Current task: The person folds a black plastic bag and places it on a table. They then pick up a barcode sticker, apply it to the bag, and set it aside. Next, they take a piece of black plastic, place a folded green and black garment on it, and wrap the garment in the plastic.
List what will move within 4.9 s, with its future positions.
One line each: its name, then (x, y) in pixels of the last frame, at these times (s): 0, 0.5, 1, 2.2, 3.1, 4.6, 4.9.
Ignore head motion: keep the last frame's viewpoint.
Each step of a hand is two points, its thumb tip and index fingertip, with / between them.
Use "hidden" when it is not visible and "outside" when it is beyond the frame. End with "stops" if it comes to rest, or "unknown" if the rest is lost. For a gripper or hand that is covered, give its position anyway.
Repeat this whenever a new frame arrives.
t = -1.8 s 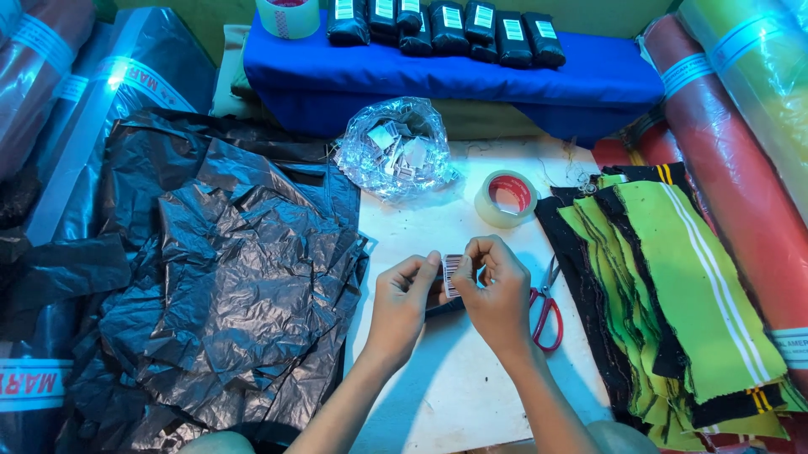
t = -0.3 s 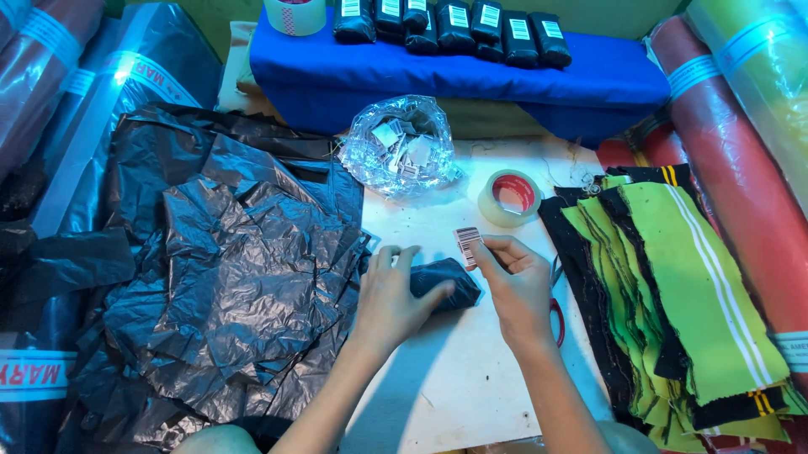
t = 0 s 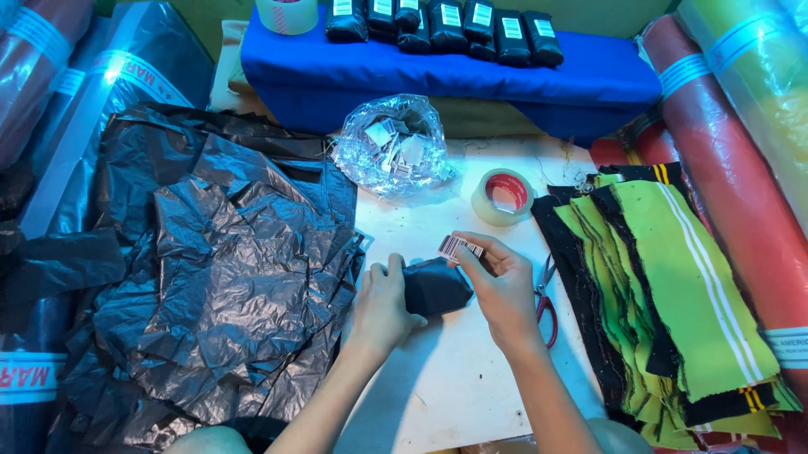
black wrapped package: (433, 286) (432, 235) (437, 241) (440, 239) (432, 233) (441, 244) (440, 246)
barcode sticker: (460, 248) (459, 245) (455, 249) (454, 249) (436, 253) (453, 258) (454, 259)
left hand: (418, 321)/(400, 268) (426, 245)/(409, 210) (422, 254)/(433, 223) (436, 251)/(437, 223) (429, 248)/(432, 222) (449, 269)/(446, 243) (446, 271)/(445, 243)
right hand: (458, 250)/(456, 234) (456, 249)/(455, 240) (452, 250)/(450, 246) (449, 252)/(446, 246) (460, 249)/(437, 241) (460, 261)/(472, 251) (459, 263)/(474, 241)

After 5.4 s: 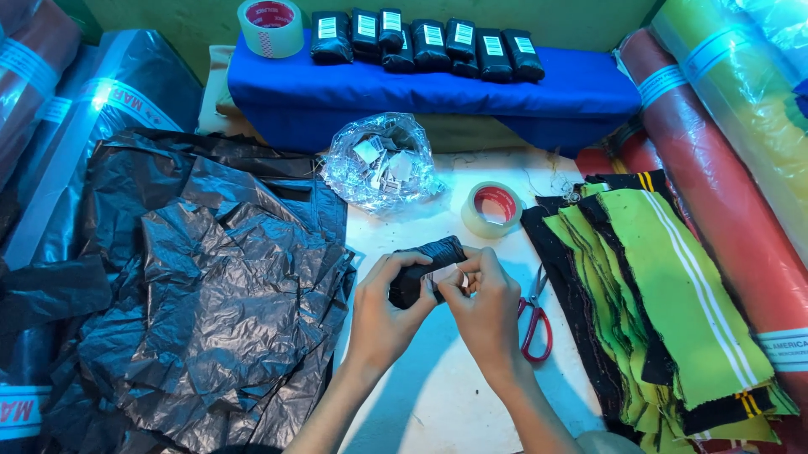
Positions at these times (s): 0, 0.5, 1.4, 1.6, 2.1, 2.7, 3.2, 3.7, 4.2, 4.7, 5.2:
black wrapped package: (424, 269) (419, 271) (413, 271) (409, 272) (406, 274) (400, 262) (409, 274) (410, 276) (397, 257) (516, 214) (631, 179)
barcode sticker: (439, 280) (431, 279) (415, 276) (408, 278) (402, 276) (399, 262) (408, 278) (409, 275) (398, 253) (526, 205) (644, 169)
white sticker backing paper: hidden hidden (458, 270) (448, 271) (448, 268) (474, 250) hidden hidden hidden (424, 257) (424, 257)
left hand: (428, 278)/(430, 256) (432, 279)/(424, 255) (426, 275)/(412, 250) (425, 274)/(409, 249) (424, 273)/(402, 248) (401, 249)/(396, 235) (412, 259)/(413, 245) (419, 262)/(399, 246) (391, 242)/(384, 235) (436, 296)/(433, 283) (534, 236)/(525, 215)
right hand: (458, 271)/(460, 261) (460, 268)/(463, 267) (438, 267)/(457, 280) (445, 266)/(463, 280) (446, 261)/(464, 272) (470, 261)/(466, 244) (449, 256)/(452, 238) (452, 255)/(447, 248) (452, 262)/(447, 253) (520, 236)/(521, 235) (578, 201)/(581, 211)

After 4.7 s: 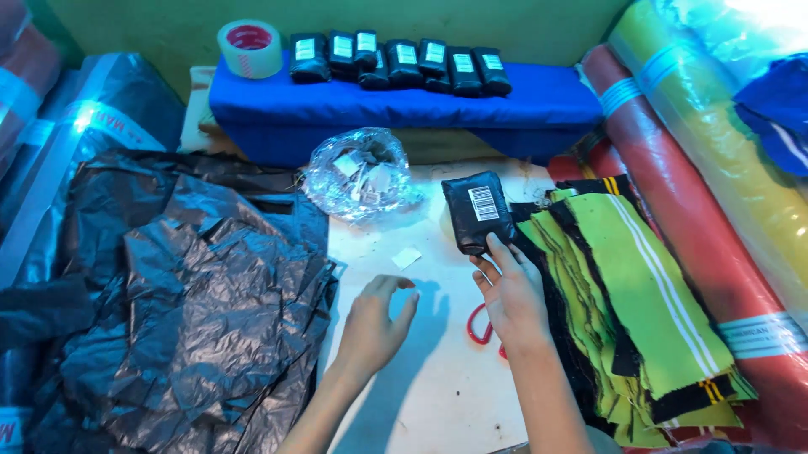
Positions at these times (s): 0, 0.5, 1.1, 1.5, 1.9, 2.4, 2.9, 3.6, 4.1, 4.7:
black wrapped package: (477, 212) (597, 180) (613, 137) (596, 134) (571, 125) (576, 75) stops
barcode sticker: (484, 203) (602, 171) (616, 132) (599, 132) (574, 122) (580, 69) stops
white sticker backing paper: (405, 257) (405, 257) (405, 257) (405, 257) (405, 257) (405, 257) (405, 257) (405, 257) (451, 254) (471, 259)
left hand: (414, 298)/(412, 286) (504, 238)/(496, 219) (553, 192)/(571, 164) (558, 177)/(562, 162) (542, 165)/(540, 151) (536, 167)/(532, 152) (500, 194)/(497, 183) (467, 245)/(455, 237) (475, 269)/(456, 261) (489, 257)/(472, 252)
right hand: (492, 239)/(493, 238) (545, 206)/(549, 215) (572, 168)/(570, 177) (570, 165)/(580, 167) (547, 158)/(552, 151) (543, 164)/(548, 155) (502, 184)/(499, 182) (490, 235)/(486, 210) (484, 247)/(479, 238) (487, 246)/(485, 242)

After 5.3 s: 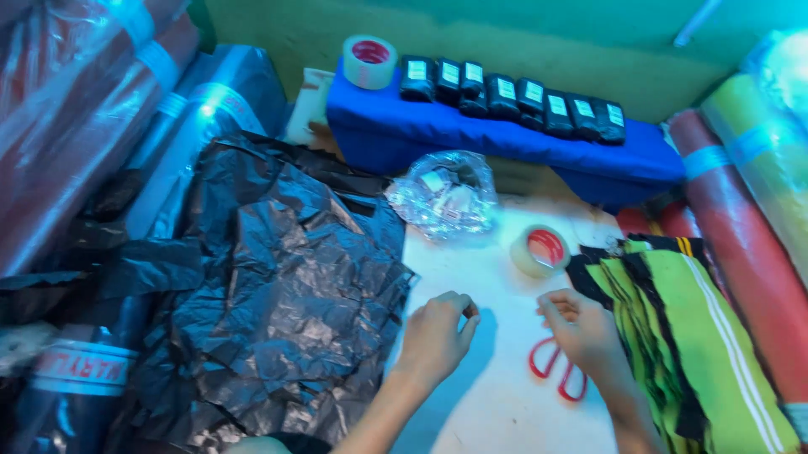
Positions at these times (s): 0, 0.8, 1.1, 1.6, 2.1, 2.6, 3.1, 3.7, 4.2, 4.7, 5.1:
small black plastic sheet: (326, 284) (326, 284) (326, 284) (326, 284) (316, 283) (507, 387) (475, 347) (476, 338) (468, 343) (466, 335) (469, 396)
left hand: (472, 322)/(469, 319) (430, 316)/(424, 309) (393, 260)/(383, 257) (290, 230)/(300, 234) (292, 254)/(289, 221) (436, 345)/(441, 332) (459, 363)/(469, 328) (443, 358)/(458, 325) (430, 315)/(422, 287) (420, 294)/(406, 281) (327, 223)/(341, 217)
right hand: (541, 307)/(541, 304) (462, 340)/(474, 348) (431, 377)/(426, 373) (352, 297)/(353, 278) (356, 262)/(355, 252) (510, 334)/(510, 311) (487, 334)/(497, 306) (478, 352)/(485, 328) (470, 347)/(476, 326) (437, 372)/(443, 340) (345, 287)/(358, 302)

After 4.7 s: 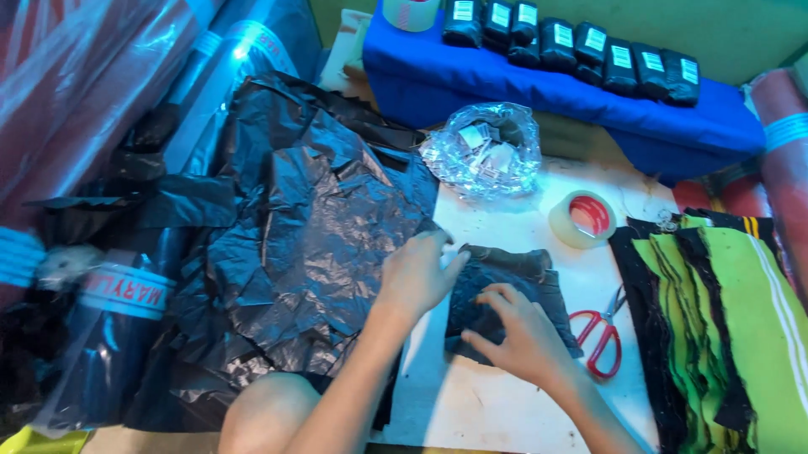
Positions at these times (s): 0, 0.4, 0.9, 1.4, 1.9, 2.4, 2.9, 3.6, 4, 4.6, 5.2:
small black plastic sheet: (508, 303) (512, 360) (512, 360) (512, 360) (512, 360) (512, 360) (512, 360) (512, 360) (512, 360) (512, 360) (493, 325)
long black plastic sheet: (335, 230) (334, 216) (336, 204) (503, 247) (484, 261) (494, 261) (503, 280) (508, 282) (525, 306) (514, 314) (517, 318)
large black plastic sheet: hidden hidden hidden hidden (344, 257) (344, 257) (344, 257) (344, 257) (344, 257) (345, 266) (386, 257)
left hand: (462, 257)/(446, 244) (378, 173)/(391, 169) (390, 168)/(396, 170) (458, 237)/(448, 238) (456, 239)/(440, 214) (480, 246)/(456, 231) (484, 284)/(473, 246) (482, 277)/(479, 252) (457, 299)/(478, 262) (419, 257)/(419, 247) (465, 253)/(459, 250)
right hand: (468, 337)/(477, 307) (387, 242)/(399, 259) (402, 228)/(401, 219) (534, 287)/(534, 262) (522, 296)/(520, 269) (542, 293)/(532, 275) (553, 291)/(562, 273) (547, 288)/(563, 263) (570, 297)/(566, 270) (526, 310)/(561, 286) (534, 311)/(553, 305)

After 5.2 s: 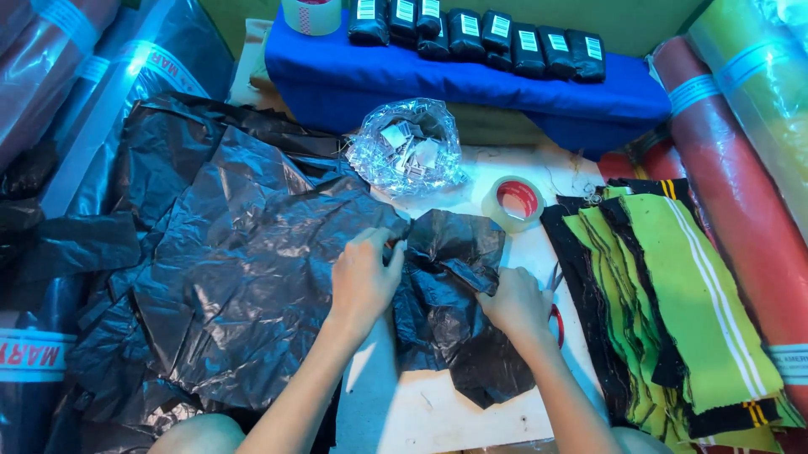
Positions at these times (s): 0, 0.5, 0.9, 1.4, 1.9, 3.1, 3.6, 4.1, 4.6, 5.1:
small black plastic sheet: (420, 322) (479, 245) (448, 211) (411, 231) (391, 244) hidden hidden hidden hidden hidden
long black plastic sheet: (470, 303) (540, 228) (536, 194) (492, 238) (461, 257) (456, 283) (452, 284) (450, 301) stops
large black plastic sheet: (303, 271) (352, 308) (358, 313) (363, 312) (403, 336) (462, 360) (419, 379) (456, 385) stops
red-handled scissors: (554, 313) (554, 313) (554, 313) (554, 313) (554, 313) (554, 313) (554, 313) (555, 294) (536, 295) (538, 286)
left hand: (400, 249)/(395, 247) (455, 308)/(452, 296) (473, 350)/(476, 326) (477, 351)/(471, 311) (464, 314)/(456, 284) (297, 220)/(286, 212) (386, 262)/(394, 249) (441, 349)/(448, 298) (440, 348)/(447, 298) (451, 350)/(451, 298)
right hand: (483, 293)/(500, 283) (546, 233)/(569, 208) (550, 225)/(559, 207) (513, 236)/(512, 228) (490, 241)/(486, 232) (298, 277)/(303, 244) (414, 320)/(427, 276) (506, 295)/(538, 291) (529, 309)/(552, 281) (532, 292)/(551, 271)

